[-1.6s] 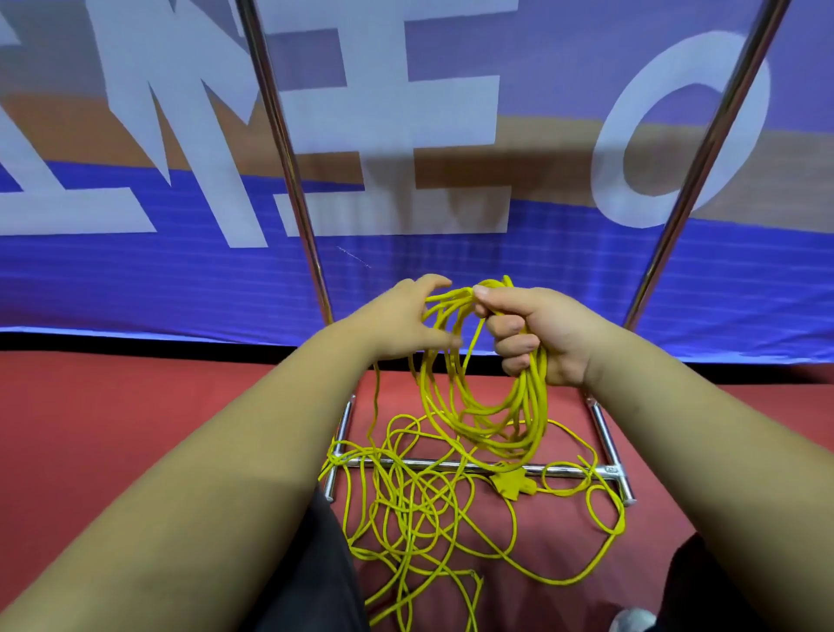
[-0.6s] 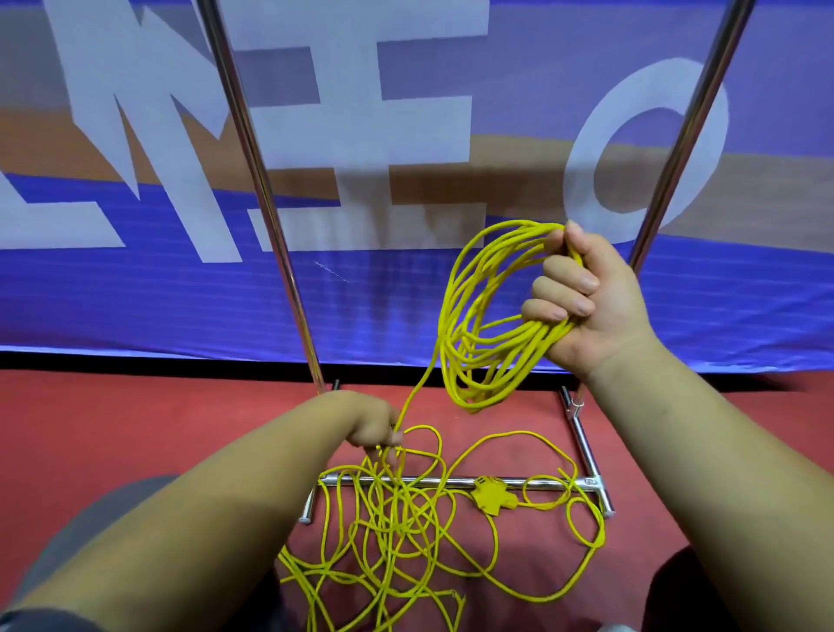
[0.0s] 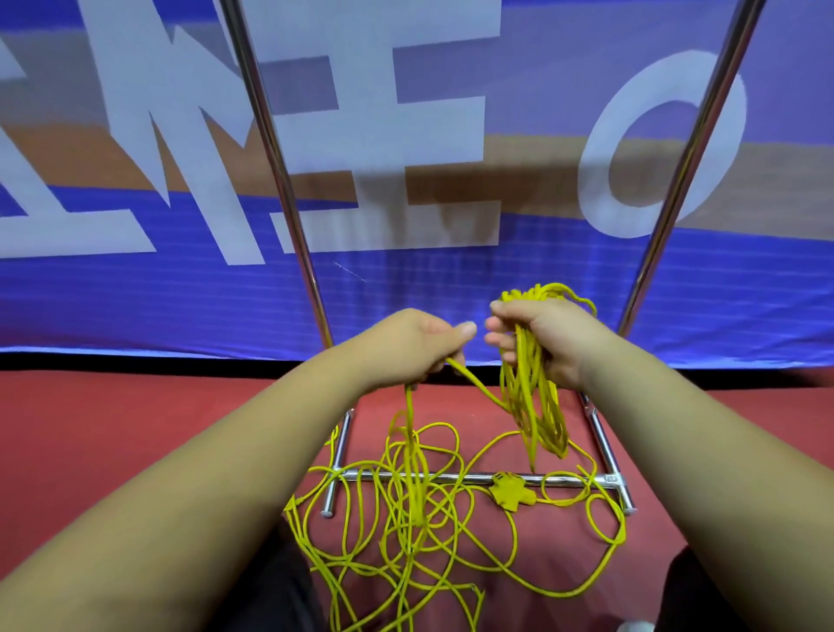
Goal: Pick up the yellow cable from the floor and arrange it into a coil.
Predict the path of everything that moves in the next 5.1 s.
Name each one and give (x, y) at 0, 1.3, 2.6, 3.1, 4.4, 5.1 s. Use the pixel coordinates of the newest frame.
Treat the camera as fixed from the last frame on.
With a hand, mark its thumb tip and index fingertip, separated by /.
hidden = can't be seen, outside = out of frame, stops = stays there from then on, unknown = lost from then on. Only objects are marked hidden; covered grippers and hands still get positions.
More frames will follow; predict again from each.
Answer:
yellow extension cable with multi-socket head: (532, 378) (537, 390) (480, 403) (476, 388) (504, 420) (501, 396)
left hand: (475, 323)/(458, 364) (386, 300)/(383, 305) (429, 333)/(415, 334) (436, 342)/(423, 336) (474, 372)/(464, 369) (458, 348)/(454, 354)
right hand: (488, 309)/(490, 317) (497, 318)/(491, 327) (455, 320)/(454, 339) (456, 320)/(446, 330) (473, 338)/(475, 352) (464, 361)/(491, 359)

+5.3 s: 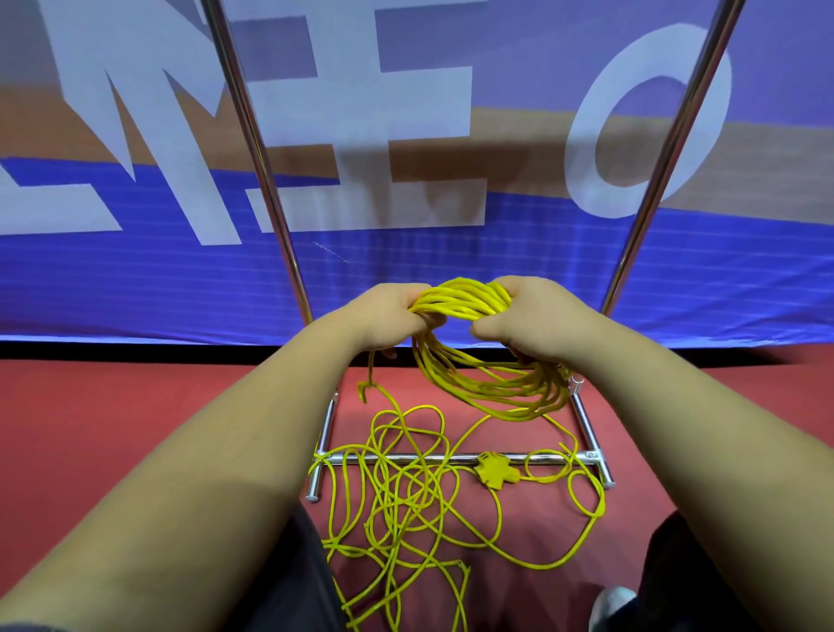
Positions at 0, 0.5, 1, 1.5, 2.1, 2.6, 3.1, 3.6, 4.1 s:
yellow extension cable with multi-socket head: (485, 352) (477, 352) (481, 316) (548, 326) (529, 367) (523, 374) (503, 391) (482, 384) (481, 379)
left hand: (441, 315)/(438, 318) (430, 336)/(425, 321) (384, 368)/(384, 359) (387, 356)/(401, 346) (384, 296)/(387, 298) (399, 280)/(411, 275) (428, 303)/(437, 298) (464, 324)/(459, 318) (425, 362)/(416, 349)
right hand: (479, 331)/(499, 321) (467, 318)/(480, 315) (502, 263)/(523, 262) (562, 260)/(580, 262) (530, 302)/(535, 300) (519, 311)/(526, 312) (498, 316)/(498, 320) (466, 316)/(456, 321) (453, 302)/(472, 314)

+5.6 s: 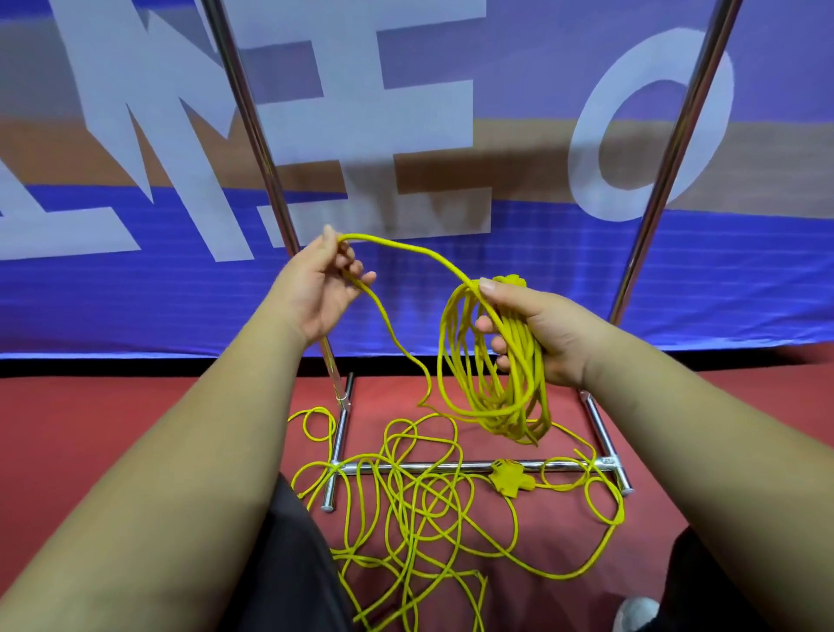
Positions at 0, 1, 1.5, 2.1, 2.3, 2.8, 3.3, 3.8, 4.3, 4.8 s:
yellow extension cable with multi-socket head: (495, 361) (487, 344) (525, 319) (523, 325) (521, 326) (517, 341) (512, 356) (473, 406) (489, 377) (493, 382)
left hand: (334, 231)/(349, 249) (402, 318)/(394, 317) (356, 349)/(345, 357) (316, 366)/(312, 370) (323, 344)/(315, 361) (376, 277)/(381, 314) (415, 309)/(418, 311) (422, 304)/(413, 289) (420, 306)/(421, 305) (422, 288)/(425, 319)
right hand: (480, 283)/(473, 307) (500, 271)/(510, 276) (557, 242)/(557, 249) (543, 245)/(541, 252) (552, 243)/(551, 250) (521, 255)/(522, 263) (500, 274)/(506, 288) (439, 343)/(428, 350) (449, 326)/(450, 336) (468, 311)/(465, 317)

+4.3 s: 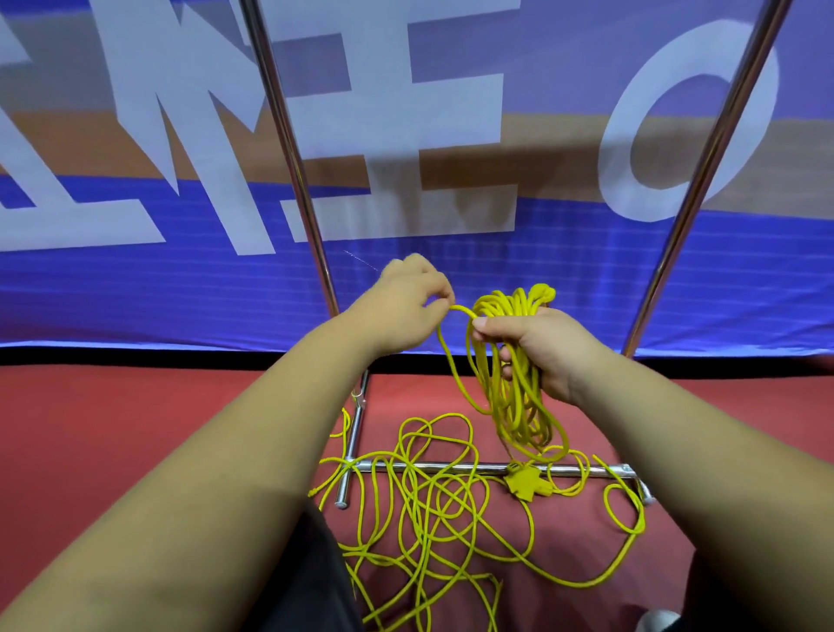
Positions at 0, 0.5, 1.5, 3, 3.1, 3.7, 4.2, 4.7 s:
yellow extension cable with multi-socket head: (515, 378) (518, 382) (519, 375) (504, 369) (504, 365) (506, 362) (518, 383) (523, 368)
left hand: (445, 303)/(446, 303) (448, 285)/(450, 316) (479, 328)/(482, 339) (450, 284)/(432, 294) (455, 292)/(436, 312) (476, 334)/(475, 289) (492, 345)/(506, 291) (486, 343)/(481, 320)
right hand: (475, 324)/(475, 334) (494, 310)/(490, 315) (493, 312)/(490, 320) (484, 304)/(495, 316) (488, 294)/(497, 307) (495, 299)/(529, 307) (521, 332)/(509, 333) (516, 328)/(510, 324)

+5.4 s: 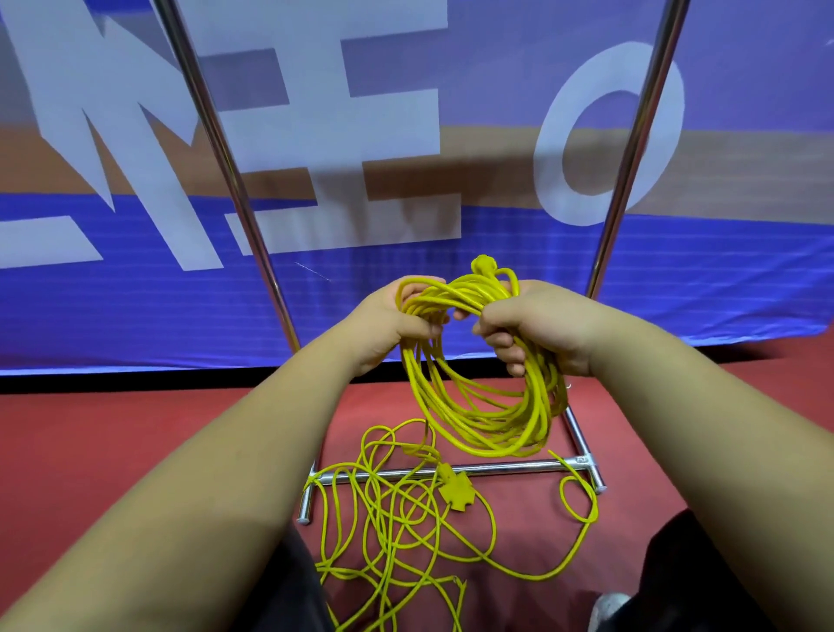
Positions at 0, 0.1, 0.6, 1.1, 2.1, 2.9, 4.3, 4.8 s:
yellow extension cable with multi-socket head: (482, 369) (483, 364) (485, 330) (502, 315) (434, 402) (441, 361) (439, 374) (439, 383)
left hand: (438, 336)/(447, 295) (445, 335)/(455, 307) (431, 359)/(443, 372) (381, 375)/(387, 382) (343, 258)/(352, 254) (388, 430)/(401, 401) (380, 261)/(377, 333) (381, 281)/(403, 329)
right hand: (479, 329)/(464, 328) (482, 322)/(464, 318) (510, 270)/(507, 264) (538, 247)/(540, 241) (418, 377)/(405, 385) (442, 299)/(444, 301) (428, 326)/(412, 337) (400, 323)/(406, 355)

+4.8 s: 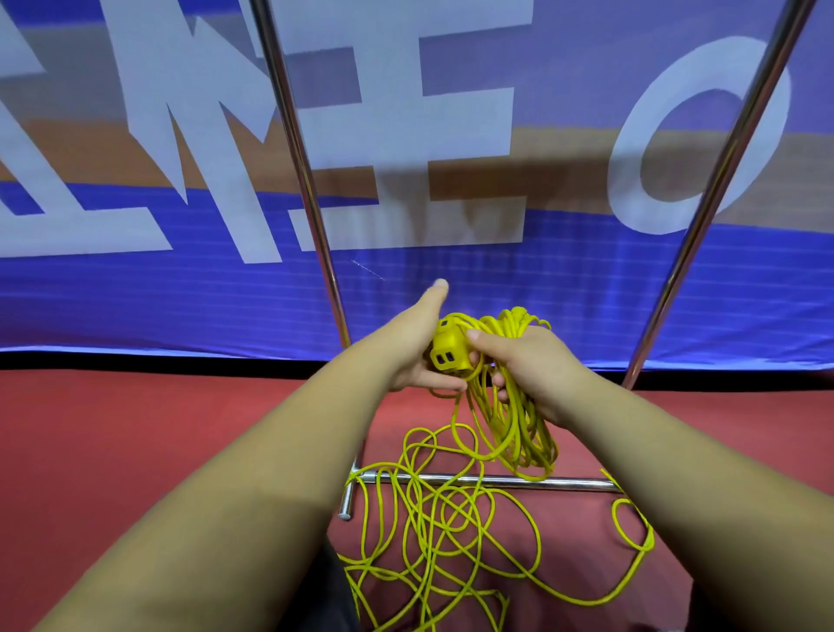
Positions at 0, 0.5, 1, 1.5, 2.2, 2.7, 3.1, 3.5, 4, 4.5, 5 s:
yellow extension cable with multi-socket head: (508, 394) (512, 396) (520, 396) (498, 391) (518, 395) (493, 388) (480, 404) (487, 403) (536, 427) (518, 384) (503, 315)
left hand: (452, 284)/(471, 334) (452, 349)/(437, 326) (450, 282)/(423, 303) (443, 300)/(416, 321) (441, 298)/(452, 307) (458, 310)/(475, 315) (474, 318)/(464, 331) (450, 384)/(456, 275) (497, 382)/(520, 337) (485, 323)/(481, 307) (439, 281)/(439, 264)
right hand: (469, 328)/(473, 361) (487, 340)/(487, 351) (477, 340)/(477, 357) (481, 339)/(471, 349) (498, 330)/(503, 344) (480, 334)/(464, 337) (480, 332)/(465, 343) (458, 338)/(482, 350) (514, 359)/(538, 362) (517, 321)/(529, 311) (567, 281)/(563, 261)

